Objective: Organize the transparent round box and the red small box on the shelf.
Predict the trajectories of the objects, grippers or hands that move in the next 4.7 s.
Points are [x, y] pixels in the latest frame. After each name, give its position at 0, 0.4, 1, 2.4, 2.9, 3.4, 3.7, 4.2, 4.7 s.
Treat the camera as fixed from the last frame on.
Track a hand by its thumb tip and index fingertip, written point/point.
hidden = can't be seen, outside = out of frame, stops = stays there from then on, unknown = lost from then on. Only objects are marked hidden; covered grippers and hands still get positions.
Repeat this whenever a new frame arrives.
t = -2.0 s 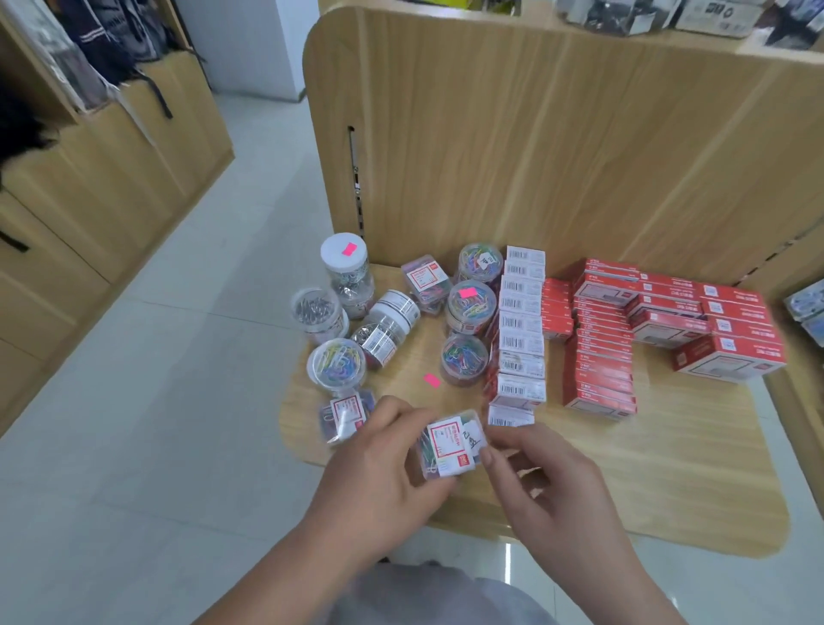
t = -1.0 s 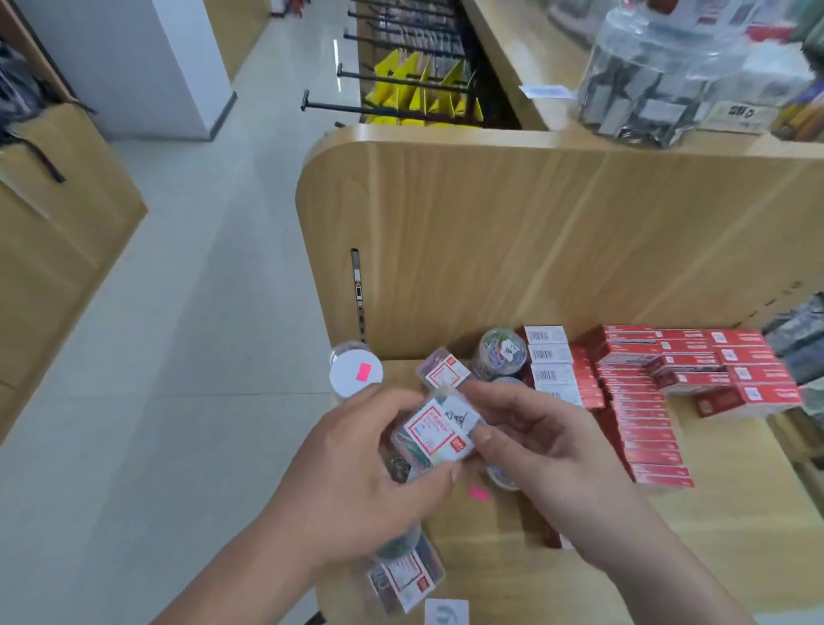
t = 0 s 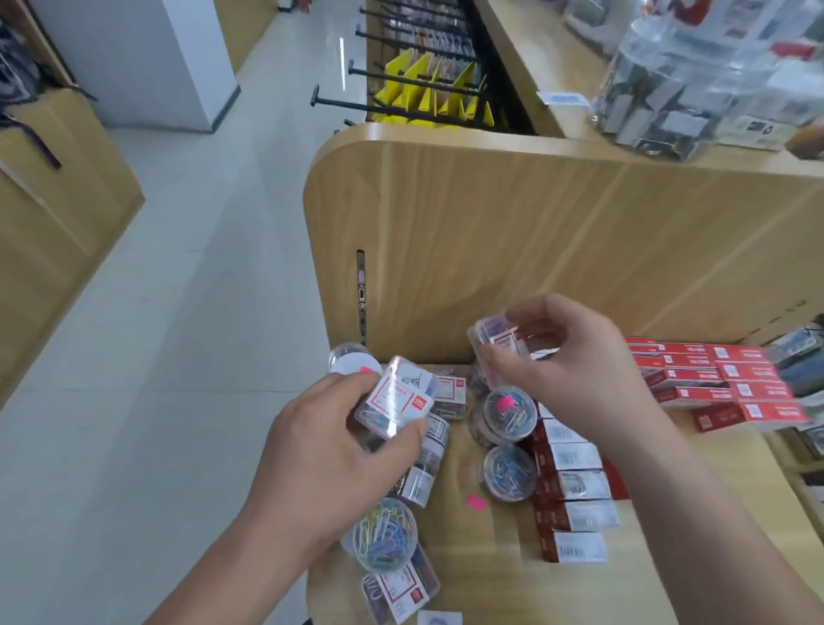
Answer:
clear rectangular paper clip box: [394, 399] [468, 370] [455, 373] [446, 391] [446, 391] [446, 391] hidden hidden hidden
clear rectangular paper clip box: [498, 343] [556, 370] [561, 374] [454, 368] [448, 365] stops
white-lidded jar with pink sticker: [357, 367] [357, 367] [357, 367] [357, 367] [357, 367] [357, 367] [357, 367] [358, 375] [404, 358]
left hand: [419, 426]/[401, 399] [484, 379]/[450, 360] [465, 395]/[446, 372] [342, 422]/[352, 401] [330, 421]/[339, 397] [315, 434]/[319, 407] [302, 441]/[297, 413] [370, 400]/[339, 374] [338, 375]/[338, 346]
right hand: [483, 347]/[507, 328] [540, 370]/[561, 351] [545, 376]/[563, 359] [453, 370]/[468, 361] [453, 418]/[468, 367] [457, 406]/[474, 365] [402, 413]/[409, 395] [402, 375]/[400, 367] [403, 392]/[404, 344]

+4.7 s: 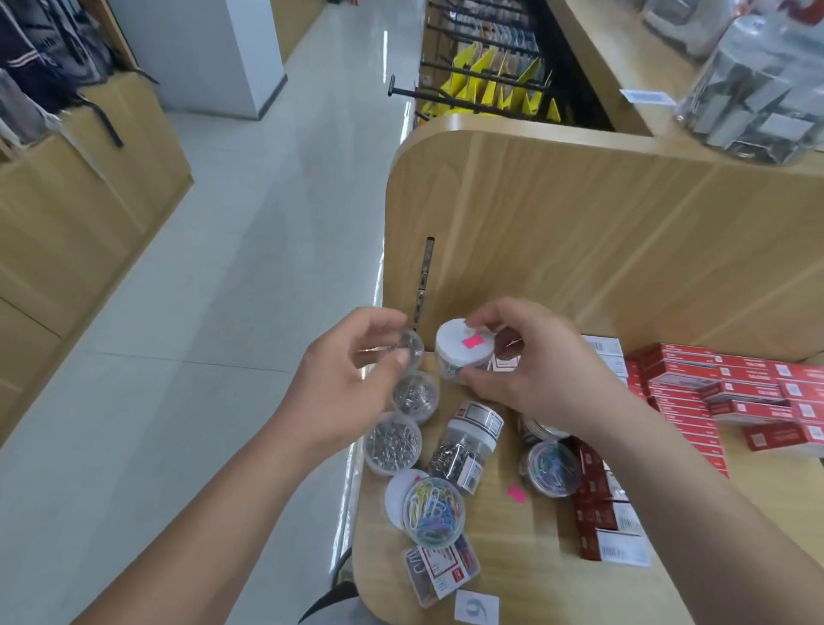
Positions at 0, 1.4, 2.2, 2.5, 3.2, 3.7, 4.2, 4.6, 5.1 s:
white-lidded jar with pink sticker: [463, 345] [452, 372] stops
small jar with plain white lid: [476, 424] [488, 429] [459, 347] stops
clear jar of silver pins: [393, 443] [395, 448] [394, 444] [383, 415] [412, 331] stops
white-lidded jar with pink sticker: hidden hidden hidden [389, 449] [389, 449] [384, 448] [376, 421] [475, 395] [456, 416]
left hand: [401, 356]/[406, 327] [405, 469]/[419, 426] [394, 474]/[388, 418] [384, 446]/[371, 404] [413, 354]/[395, 310] [388, 474]/[381, 426] [377, 455]/[369, 396] [469, 425]/[464, 376] [426, 418]/[450, 388]
right hand: [463, 377]/[468, 331] [511, 457]/[490, 419] [463, 365]/[487, 353] [428, 394]/[422, 378] [448, 380]/[451, 369] [419, 353]/[407, 340] [465, 358]/[459, 344] [477, 396]/[491, 377] [475, 405]/[482, 402]

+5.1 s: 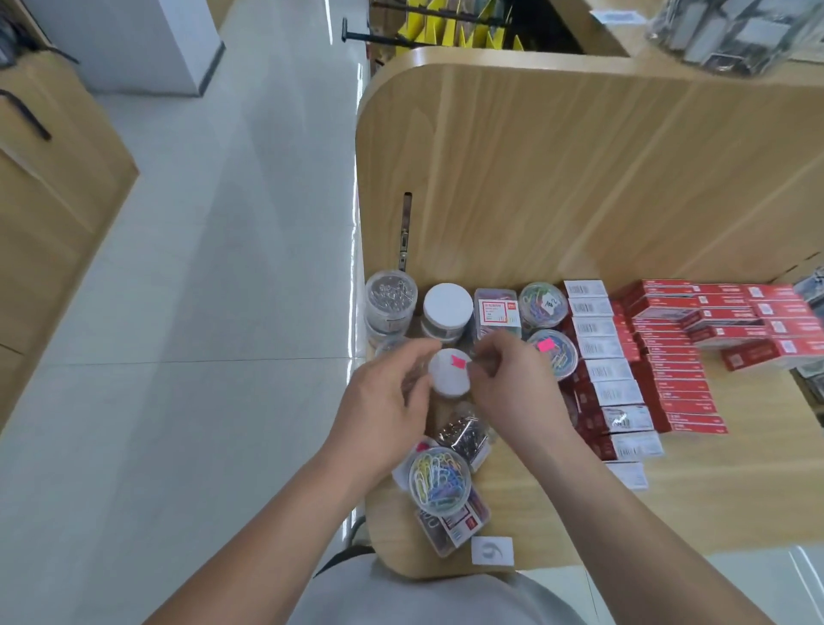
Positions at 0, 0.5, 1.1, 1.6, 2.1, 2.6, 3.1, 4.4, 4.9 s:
clear jar of metal tacks: [465, 436] [465, 436] [465, 436] [465, 436] [495, 407] [434, 384] [398, 346] stops
round tub of colored paper clips: [439, 481] [441, 482] [550, 442] [563, 411] stops
white-lidded jar with pink sticker: [407, 465] [407, 465] [407, 465] [407, 465] [407, 465] [407, 465] [407, 465] [422, 466] [444, 456]
clear rectangular box with red label: [455, 522] [455, 522] [455, 522] [455, 522] [455, 522] [455, 522] [455, 522] [462, 513] [514, 504]
left hand: [421, 379]/[442, 346] [466, 524]/[454, 440] [581, 477]/[560, 415] [525, 461]/[499, 411] [526, 437]/[499, 382] [423, 433]/[423, 365] [389, 382]/[372, 314] [425, 501]/[419, 468] [454, 489]/[449, 448]
right hand: [468, 361]/[474, 357] [494, 410]/[493, 403] [624, 427]/[634, 435] [568, 434]/[576, 398] [562, 423]/[572, 400] [444, 394]/[444, 344] [389, 370]/[406, 317] [444, 544]/[460, 468] [506, 509]/[530, 493]

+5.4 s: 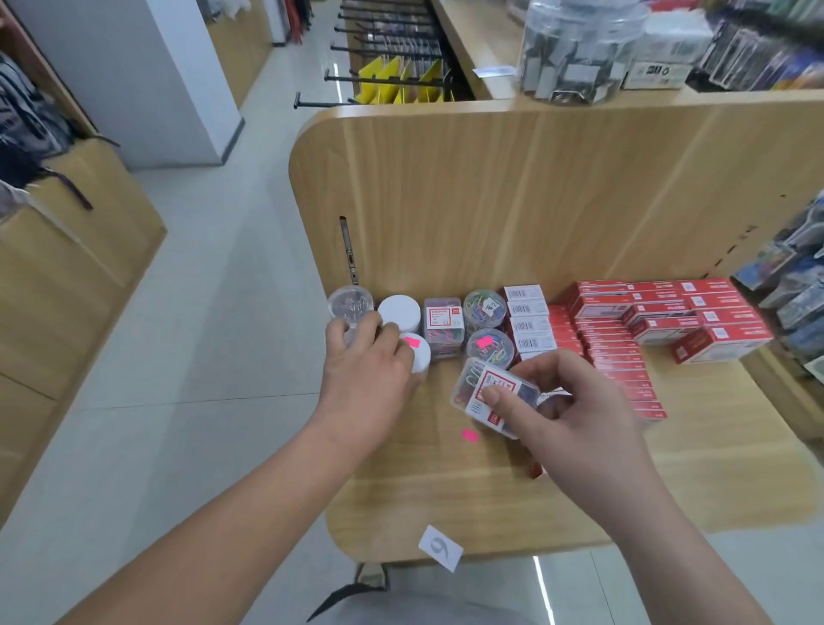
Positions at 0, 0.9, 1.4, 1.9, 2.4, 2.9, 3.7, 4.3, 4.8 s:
clear rectangular box with red label: [496, 397] [436, 400] [428, 415] [444, 411] [447, 383] stops
left hand: [415, 371]/[392, 365] [417, 409]/[412, 377] [424, 427]/[409, 425] [440, 449]/[440, 425] [444, 416]/[447, 389] [440, 445]/[434, 428] [409, 463]/[396, 427] [530, 478]/[516, 439] [557, 472]/[554, 418]
right hand: [489, 394]/[515, 389] [464, 405]/[463, 379] [461, 401]/[461, 373] [520, 406]/[518, 401] [509, 416]/[511, 387] [509, 419]/[508, 395] [452, 454]/[456, 441] [564, 470]/[584, 423] [565, 473]/[556, 428]

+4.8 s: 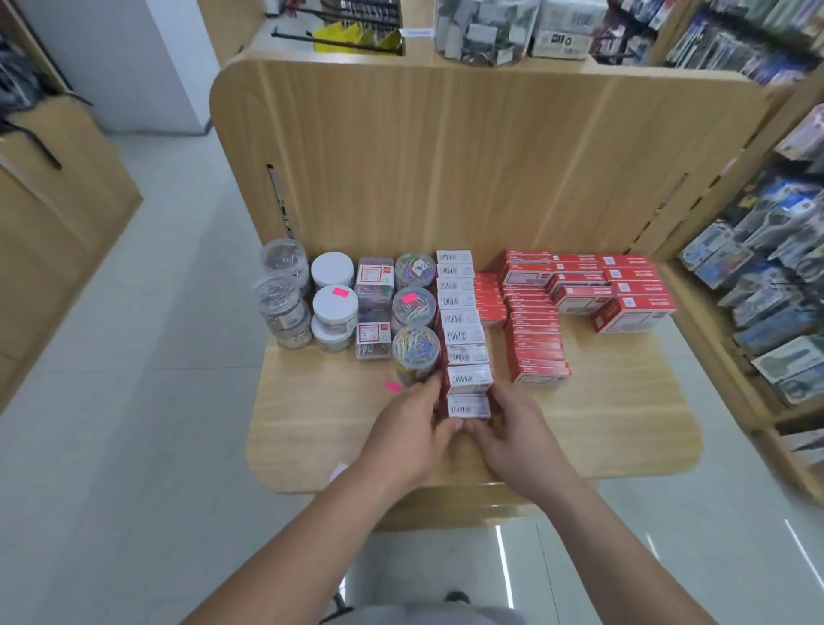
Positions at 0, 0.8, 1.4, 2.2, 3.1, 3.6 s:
left hand: [460, 417]/[464, 369] [462, 421]/[461, 376] [457, 425]/[463, 381] [540, 397]/[528, 344] [548, 401]/[548, 355] [555, 414]/[533, 365]
right hand: [467, 419]/[466, 379] [482, 424]/[468, 402] [481, 420]/[480, 385] [567, 378]/[559, 353] [567, 375]/[560, 352] [584, 387]/[578, 374]

